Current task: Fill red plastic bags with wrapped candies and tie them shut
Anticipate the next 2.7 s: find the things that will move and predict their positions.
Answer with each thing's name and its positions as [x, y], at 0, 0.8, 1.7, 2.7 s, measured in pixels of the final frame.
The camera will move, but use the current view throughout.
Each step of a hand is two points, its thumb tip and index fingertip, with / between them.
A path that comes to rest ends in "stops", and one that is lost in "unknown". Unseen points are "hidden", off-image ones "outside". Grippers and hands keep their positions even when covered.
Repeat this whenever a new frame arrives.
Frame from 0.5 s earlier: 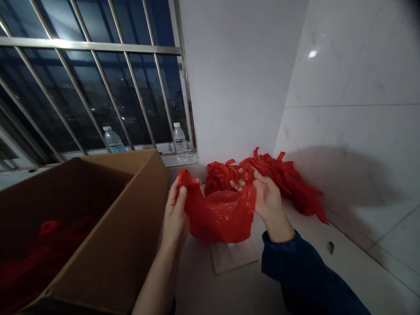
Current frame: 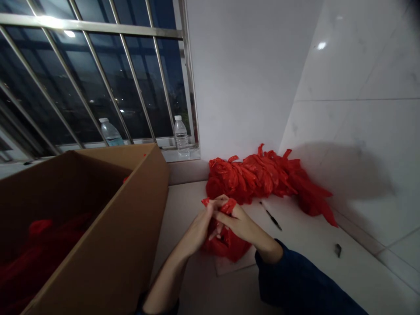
red plastic bag of candies: [226, 238] [230, 232] [226, 227] [233, 234]
left hand: [215, 204]/[232, 205] [224, 215]/[225, 203] [207, 200]/[213, 193] [231, 223]/[222, 195]
right hand: [213, 213]/[208, 214] [223, 213]/[224, 204] [237, 211]/[237, 214] [233, 208]/[237, 214]

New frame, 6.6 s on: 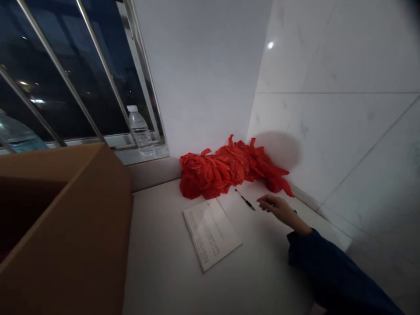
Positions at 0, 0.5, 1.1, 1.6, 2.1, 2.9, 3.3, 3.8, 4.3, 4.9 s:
red plastic bag of candies: [266, 164] [268, 166] [210, 225] [205, 266] [200, 247] [209, 238] [210, 244] [212, 257] [213, 257] [209, 272]
right hand: [260, 202]/[257, 203] [259, 161]/[262, 159] [229, 198]/[222, 199] [217, 230]/[211, 228] [234, 212]/[236, 214] [230, 211]/[229, 213] [239, 212]/[235, 208] [223, 238]/[224, 245] [230, 258]/[219, 222] [244, 227]/[235, 203]

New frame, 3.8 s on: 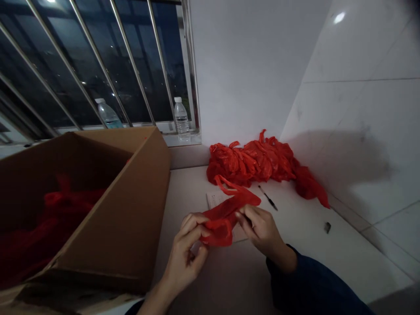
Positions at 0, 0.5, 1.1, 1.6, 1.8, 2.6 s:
left hand: [206, 240]/[211, 245] [191, 239]/[195, 250] [203, 252]/[195, 250] [198, 247]/[193, 252] [193, 218]/[190, 220] [229, 196]/[221, 182]
right hand: [237, 216]/[238, 222] [241, 237]/[236, 205] [259, 213]/[254, 190] [281, 190]/[294, 179] [273, 186]/[278, 189] [234, 178]/[227, 178]

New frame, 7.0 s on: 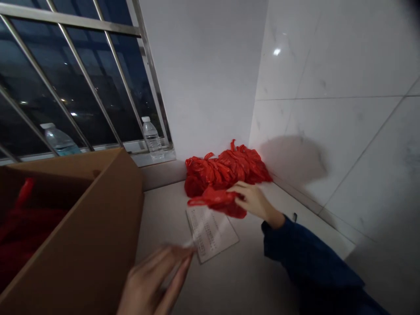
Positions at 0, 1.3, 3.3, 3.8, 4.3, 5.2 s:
red plastic bag of candies: [222, 201] [204, 230] [202, 236] [204, 235] [206, 236] [213, 246]
left hand: [186, 254]/[188, 241] [194, 236]/[199, 221] [166, 262]/[178, 269] [167, 258]/[183, 266] [165, 255]/[180, 262] [194, 239]/[191, 252]
right hand: [238, 197]/[227, 193] [210, 229]/[210, 215] unknown

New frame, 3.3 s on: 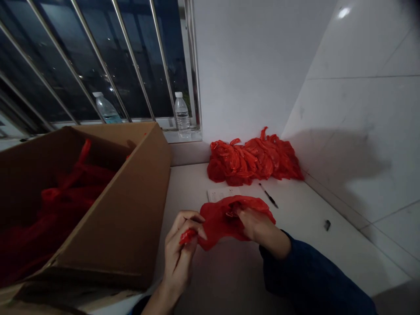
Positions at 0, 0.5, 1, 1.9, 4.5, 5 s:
red plastic bag of candies: [230, 219] [231, 218] [228, 218] [237, 229] [235, 220] [236, 219]
left hand: [194, 234]/[204, 242] [196, 231]/[208, 240] [194, 228]/[206, 236] [218, 219]/[213, 229] [212, 237]/[206, 208] [212, 236]/[207, 207]

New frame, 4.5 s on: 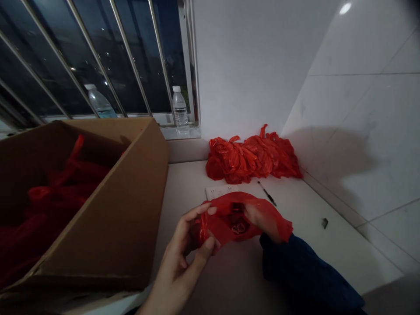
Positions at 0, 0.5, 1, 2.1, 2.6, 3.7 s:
red plastic bag of candies: [235, 220] [236, 218] [234, 219] [237, 220] [233, 209] [222, 213]
left hand: [211, 238]/[205, 208] [212, 236]/[206, 206] [207, 234]/[200, 203] [207, 162]/[208, 146] [236, 192]/[222, 163] [201, 180]/[202, 175]

